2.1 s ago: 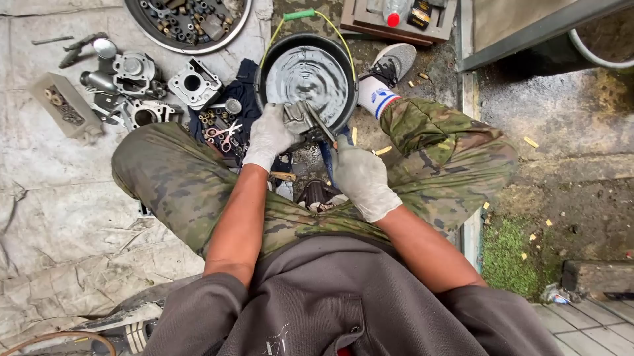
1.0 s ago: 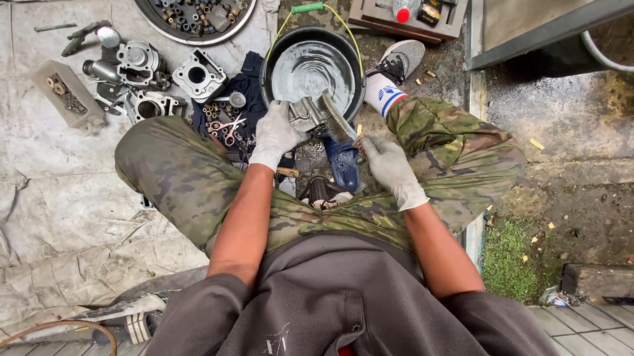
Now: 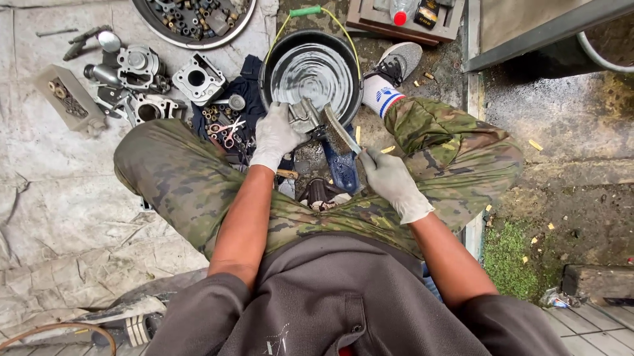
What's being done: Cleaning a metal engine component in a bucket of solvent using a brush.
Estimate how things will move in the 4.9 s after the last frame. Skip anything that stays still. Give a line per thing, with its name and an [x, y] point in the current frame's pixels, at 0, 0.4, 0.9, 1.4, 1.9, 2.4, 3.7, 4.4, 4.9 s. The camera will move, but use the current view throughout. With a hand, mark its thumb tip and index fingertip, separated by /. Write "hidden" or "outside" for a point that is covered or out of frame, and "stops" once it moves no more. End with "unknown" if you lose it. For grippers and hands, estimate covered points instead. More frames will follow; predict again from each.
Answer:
wire brush with orange handle: [346, 135] [345, 134] [339, 123] [341, 132] [347, 140] [346, 136] [321, 115] [330, 101] [319, 100]
right hand: [357, 155]/[361, 155] [356, 154]/[359, 155] [345, 139]/[346, 142] [349, 151]/[352, 150] [358, 158]/[362, 157] [358, 159]/[360, 155] [330, 136]/[335, 122] [336, 133]/[339, 115] [331, 131]/[335, 111]

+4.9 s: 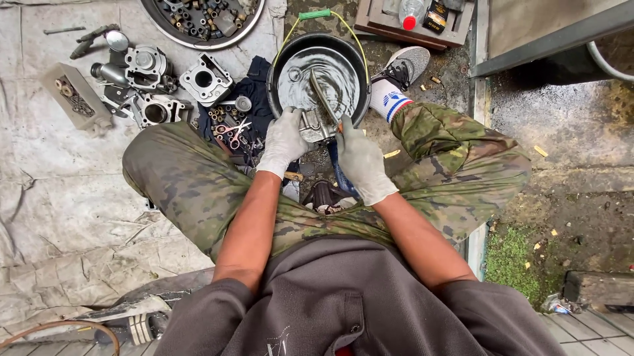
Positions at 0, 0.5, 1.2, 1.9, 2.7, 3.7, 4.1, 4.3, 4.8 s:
wire brush with orange handle: [328, 107] [327, 97] [324, 102] [332, 118] [328, 122] [322, 99] [331, 110] [334, 106] [333, 120]
right hand: [338, 137]/[343, 118] [334, 121]/[339, 106] [326, 129]/[332, 131] [337, 145]/[345, 146] [336, 147]/[343, 145] [329, 124]/[335, 125] [334, 136]/[343, 136] [339, 132]/[347, 131] [341, 146]/[349, 146]

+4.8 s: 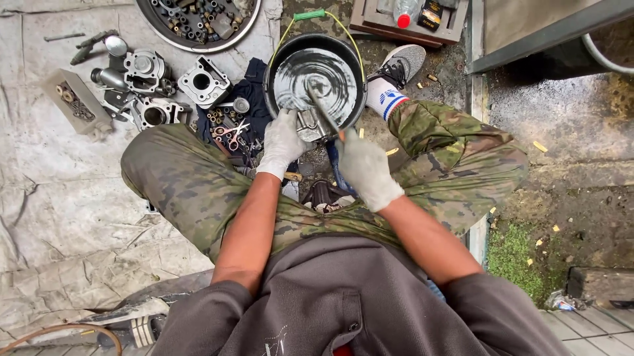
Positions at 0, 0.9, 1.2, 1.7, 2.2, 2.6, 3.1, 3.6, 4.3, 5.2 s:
wire brush with orange handle: [329, 119] [326, 123] [332, 111] [334, 111] [326, 124] [324, 122] [333, 123] [324, 103] [331, 125] [334, 105]
right hand: [338, 144]/[346, 144] [334, 149]/[342, 146] [339, 137]/[348, 132] [338, 138]/[347, 132] [335, 148]/[342, 136] [332, 149]/[339, 137] [336, 148]/[346, 139] [328, 128]/[335, 117] [336, 151]/[344, 148] [342, 115]/[349, 119]

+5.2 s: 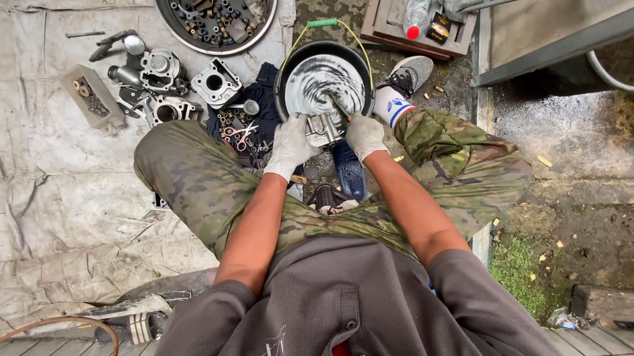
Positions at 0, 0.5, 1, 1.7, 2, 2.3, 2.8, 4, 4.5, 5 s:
wire brush with orange handle: [343, 110] [352, 109] [341, 112] [342, 131] [341, 123] [336, 112] [330, 127] [355, 118] [355, 123] [354, 126]
left hand: [317, 152]/[308, 119] [322, 149]/[308, 118] [319, 151]/[308, 120] [319, 149]/[307, 119] [321, 150]/[307, 119] [322, 150]/[307, 120] [322, 151]/[307, 118] [323, 141]/[303, 131] [308, 130]/[295, 132] [304, 121]/[291, 131]
right hand: [350, 120]/[357, 125] [365, 130]/[368, 118] [346, 133]/[350, 118] [352, 161]/[357, 143] [348, 146]/[355, 126] [341, 136]/[348, 116] [339, 157]/[344, 138] [364, 138]/[366, 134] stops

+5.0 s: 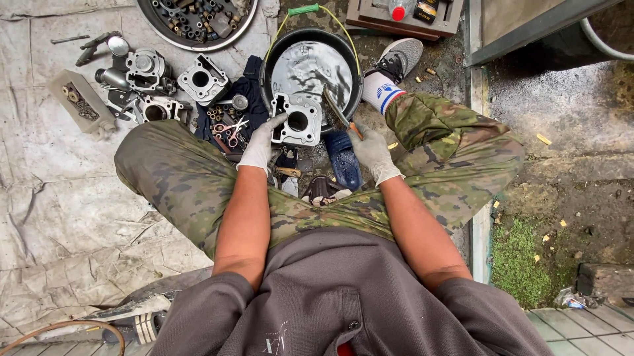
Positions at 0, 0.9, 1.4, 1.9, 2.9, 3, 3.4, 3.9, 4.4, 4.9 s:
finned metal engine cylinder block: [296, 120] [300, 112] [298, 113] [304, 116] [303, 139] [305, 135] [305, 113] [308, 116] [302, 111] [302, 109]
wire brush with orange handle: [341, 114] [339, 104] [343, 108] [342, 93] [324, 98] [325, 93] [329, 81] [329, 80] [329, 108] [329, 98]
left hand: [289, 112]/[278, 123] [305, 126]/[278, 110] [307, 127]/[276, 114] [315, 134]/[270, 110] [306, 140]/[295, 143] [314, 137]/[297, 137] [313, 136]/[294, 122] [316, 125]/[299, 119] [308, 126]/[287, 120] [307, 126]/[288, 118]
right hand: [349, 129]/[354, 126] [340, 126]/[342, 124] [338, 119]/[340, 120] [331, 108]/[329, 108] [321, 120]/[323, 118] [323, 119]/[325, 115] [330, 109]/[332, 101] [326, 108]/[327, 101] [332, 121]/[335, 113] [337, 123]/[338, 105]

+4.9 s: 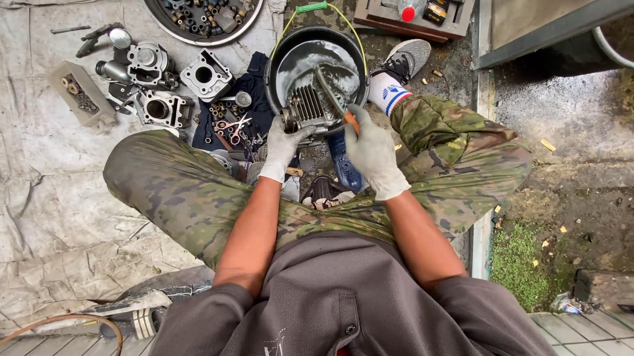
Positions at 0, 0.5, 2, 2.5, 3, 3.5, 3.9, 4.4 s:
wire brush with orange handle: [337, 101] [316, 86] [321, 99] [314, 82] [320, 108] [324, 95] [321, 103] [355, 108]
right hand: [344, 127]/[346, 108] [323, 115]/[320, 96] [326, 125]/[331, 113] [322, 104]/[327, 94] [334, 133]/[338, 116] [331, 118]/[334, 106] [328, 124]/[331, 111] [360, 126]/[367, 115]

